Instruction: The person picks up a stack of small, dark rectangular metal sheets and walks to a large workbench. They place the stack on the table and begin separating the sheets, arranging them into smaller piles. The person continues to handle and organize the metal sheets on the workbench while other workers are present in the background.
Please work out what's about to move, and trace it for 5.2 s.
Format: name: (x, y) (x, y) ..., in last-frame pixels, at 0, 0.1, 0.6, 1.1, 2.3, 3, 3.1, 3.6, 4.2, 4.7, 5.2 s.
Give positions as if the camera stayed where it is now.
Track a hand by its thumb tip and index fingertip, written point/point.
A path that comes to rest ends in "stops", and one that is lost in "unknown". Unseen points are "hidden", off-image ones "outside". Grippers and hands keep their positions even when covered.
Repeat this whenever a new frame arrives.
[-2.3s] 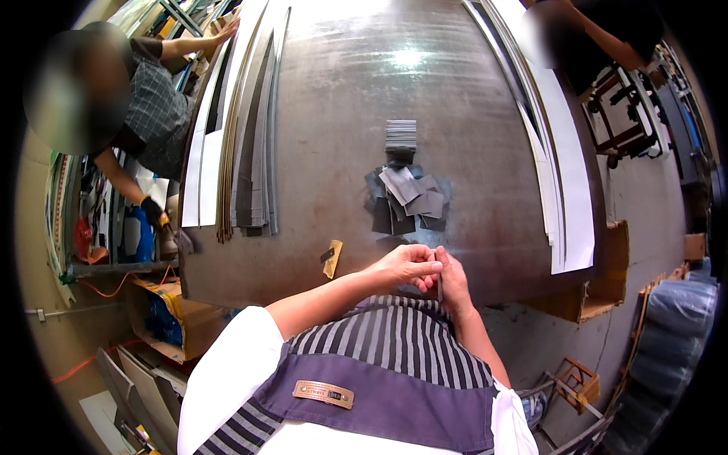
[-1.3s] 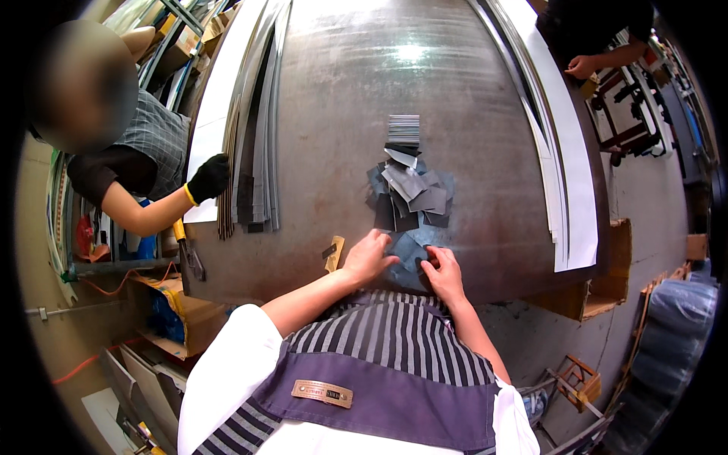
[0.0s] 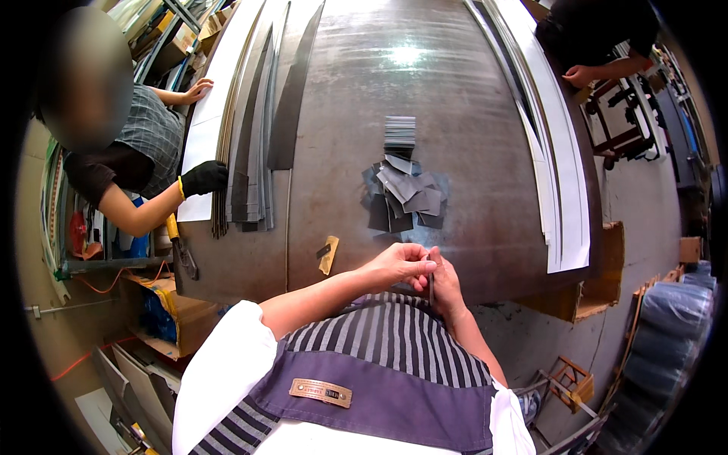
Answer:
stack of small dark rectangular sheets: (431, 279) (429, 271) (434, 268) (433, 267) (395, 265) (419, 261) (418, 261) (414, 265) (412, 268) (421, 267) (422, 283)
left hand: (432, 265)/(431, 267) (432, 267)/(430, 270) (395, 207)/(398, 190) (423, 262)/(422, 258) (382, 267)/(377, 242) (410, 261)/(403, 266) (410, 261)/(405, 267) (405, 267)/(410, 250) (406, 274)/(414, 253) (414, 271)/(414, 261) (417, 272)/(414, 264)
right hand: (438, 247)/(418, 260) (438, 249)/(417, 266) (439, 246)/(433, 246) (442, 242)/(430, 249) (411, 267)/(415, 253) (421, 261)/(421, 250) (420, 263)/(420, 251) (419, 266)/(413, 260) (417, 259)/(425, 261) (435, 249)/(430, 254) (433, 256)/(415, 274)

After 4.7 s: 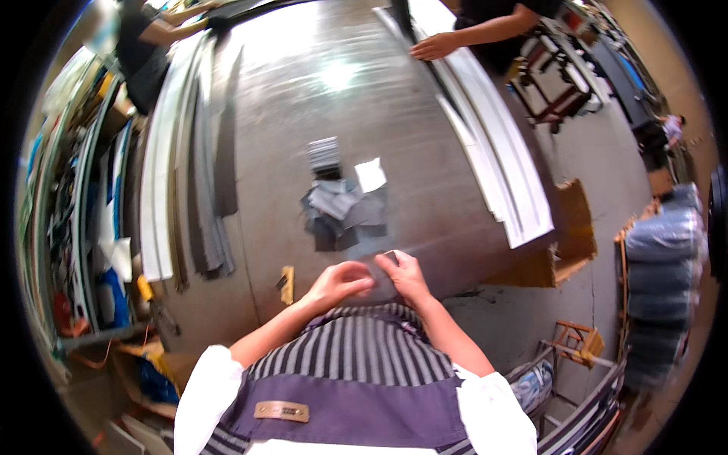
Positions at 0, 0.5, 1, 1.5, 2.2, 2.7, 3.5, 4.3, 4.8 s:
stack of small dark rectangular sheets: (375, 276) (379, 291) (413, 274) (380, 277) (411, 275) (381, 278) (386, 274) (350, 271) (350, 271)
left hand: (368, 282)/(367, 272) (370, 281)/(366, 275) (344, 269)/(344, 254) (381, 276)/(379, 282) (343, 264)/(342, 247) (380, 278)/(375, 283) (372, 271)/(371, 270) (323, 255)/(312, 225) (322, 276)/(311, 249)
right hand: (383, 256)/(381, 262) (382, 263)/(371, 284) (410, 262)/(422, 258) (384, 258)/(373, 282) (406, 265)/(419, 264) (384, 259)/(371, 282) (390, 250)/(386, 260) (364, 259)/(373, 239) (383, 207)/(386, 192)

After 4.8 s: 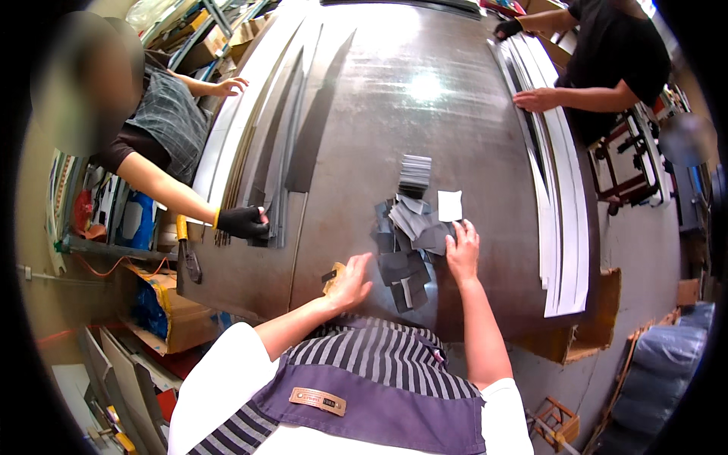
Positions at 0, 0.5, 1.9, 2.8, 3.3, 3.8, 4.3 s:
metal rod with long dark strip attached: (316, 123) (316, 123) (112, 408) hidden hidden hidden hidden
left hand: (368, 282)/(368, 254) (310, 256)/(298, 244) outside outside unknown
right hand: (449, 238)/(456, 225) (478, 280)/(490, 267) (391, 317)/(391, 303) outside outside unknown

